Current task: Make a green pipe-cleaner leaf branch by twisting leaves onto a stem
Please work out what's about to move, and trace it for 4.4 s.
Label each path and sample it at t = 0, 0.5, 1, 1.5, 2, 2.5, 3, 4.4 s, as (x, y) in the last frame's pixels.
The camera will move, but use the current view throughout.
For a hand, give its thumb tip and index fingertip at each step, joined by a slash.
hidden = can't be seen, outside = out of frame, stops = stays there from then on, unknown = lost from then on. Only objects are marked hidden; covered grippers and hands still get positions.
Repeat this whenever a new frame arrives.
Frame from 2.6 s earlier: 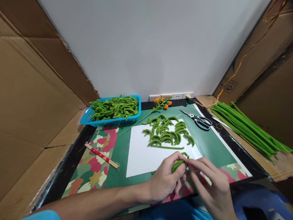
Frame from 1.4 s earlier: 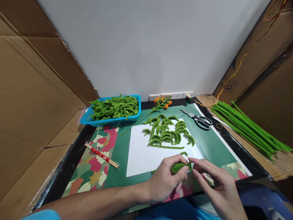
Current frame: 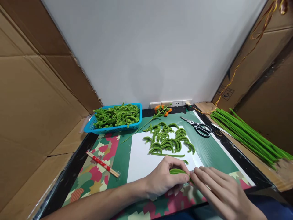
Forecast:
green pipe-cleaner leaf: (179, 172) (178, 177) (181, 178) (193, 187) (185, 184) (196, 197) (196, 198) (179, 169)
left hand: (195, 177)/(188, 181) (197, 191)/(192, 192) (195, 191)/(192, 193) (192, 191)/(188, 195) (198, 200)/(193, 199) (193, 199)/(188, 198) (191, 201)/(185, 199) (195, 176)/(191, 184)
right hand: (207, 190)/(186, 177) (197, 188)/(188, 190) (197, 186)/(193, 195) (200, 201)/(193, 193) (200, 200)/(201, 203) (197, 199)/(202, 204) (201, 207)/(203, 205) (199, 174)/(190, 178)

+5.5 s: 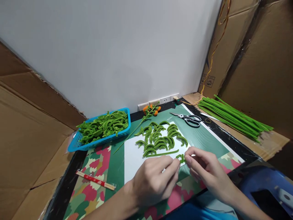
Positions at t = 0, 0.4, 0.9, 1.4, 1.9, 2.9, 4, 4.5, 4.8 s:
green pipe-cleaner leaf: (182, 159) (173, 172) (174, 170) (184, 163) (174, 163) (192, 169) (186, 169) (192, 167) (189, 165)
left hand: (175, 168)/(183, 168) (183, 169)/(187, 174) (182, 168)/(189, 171) (178, 171)/(186, 166) (189, 163)/(189, 177) (197, 173)/(196, 188) (188, 173)/(182, 184) (190, 171)/(184, 182) (188, 169)/(180, 181)
right hand: (186, 158)/(187, 166) (189, 167)/(196, 183) (192, 169)/(186, 169) (185, 159)/(193, 179) (195, 164)/(187, 165) (193, 160)/(188, 159) (193, 171)/(186, 164) (196, 166)/(195, 155) (195, 166)/(188, 153)

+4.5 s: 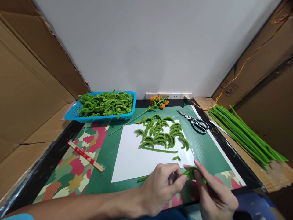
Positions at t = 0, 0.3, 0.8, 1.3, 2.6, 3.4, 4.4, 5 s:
green pipe-cleaner leaf: (190, 174) (188, 171) (187, 173) (191, 177) (191, 170) (184, 166) (185, 171) (186, 168)
left hand: (188, 177)/(176, 186) (185, 174)/(173, 184) (183, 180)/(173, 195) (186, 181)/(176, 195) (185, 182)/(174, 196) (180, 172)/(166, 183) (188, 192)/(174, 193) (182, 181)/(175, 188)
right hand: (194, 174)/(197, 163) (193, 173)/(191, 158) (193, 172)/(189, 157) (202, 177)/(191, 172) (187, 173)/(184, 177) (197, 175)/(191, 164) (197, 175)/(195, 171) (194, 176)/(194, 172)

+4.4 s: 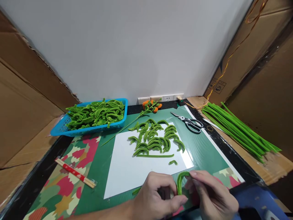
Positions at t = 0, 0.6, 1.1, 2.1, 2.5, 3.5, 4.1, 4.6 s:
green pipe-cleaner leaf: (182, 177) (182, 174) (177, 169) (174, 160) (174, 162) stops
left hand: (186, 201)/(172, 204) (179, 189)/(172, 198) (171, 172)/(169, 179) (170, 164)/(171, 158) (171, 166)/(171, 162) (168, 162)/(170, 166) (167, 162)/(172, 161) (170, 164)/(169, 165)
right hand: (194, 180)/(191, 176) (191, 181)/(190, 177) (184, 173)/(179, 163) (180, 164)/(172, 156) (178, 162)/(172, 161) (177, 162)/(171, 164) (176, 163)/(168, 158) (178, 163)/(173, 163)

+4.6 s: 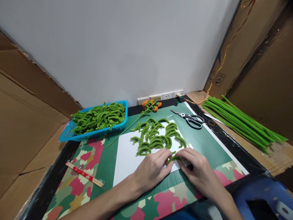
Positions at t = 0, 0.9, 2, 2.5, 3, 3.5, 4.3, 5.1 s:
long green pipe cleaner: (173, 152) (165, 156) (126, 176) (113, 171) stops
short green pipe cleaner: (143, 191) (143, 191) (145, 197) (151, 219) (187, 190) (188, 180) (182, 176) (179, 169)
left hand: (172, 161)/(172, 162) (162, 152)/(162, 154) (117, 177)/(118, 181) (153, 199)/(153, 203) (180, 183)/(175, 192) (179, 183)/(171, 188) (178, 178)/(175, 180) (172, 162)/(169, 170)
right hand: (180, 159)/(175, 160) (183, 157)/(181, 163) (158, 191)/(152, 189) (163, 196)/(163, 197) unknown

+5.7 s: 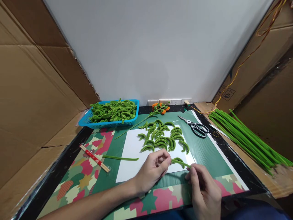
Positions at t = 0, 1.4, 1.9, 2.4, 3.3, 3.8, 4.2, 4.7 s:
short green pipe cleaner: (181, 163) (183, 166) (179, 165) (175, 166) (177, 163) (176, 164) (175, 167) (176, 164)
left hand: (175, 160)/(169, 166) (178, 164)/(173, 172) (174, 158)/(172, 162) (172, 156)/(170, 161) (170, 155)/(168, 160) (170, 154)/(166, 161) (171, 154)/(168, 160) (170, 153)/(169, 158)
right hand: (193, 169)/(188, 171) (192, 167)/(188, 166) (188, 172)/(184, 169) (185, 179)/(179, 174) (184, 175)/(183, 174) (184, 176)/(182, 172) (183, 184)/(178, 180) (183, 177)/(181, 174)

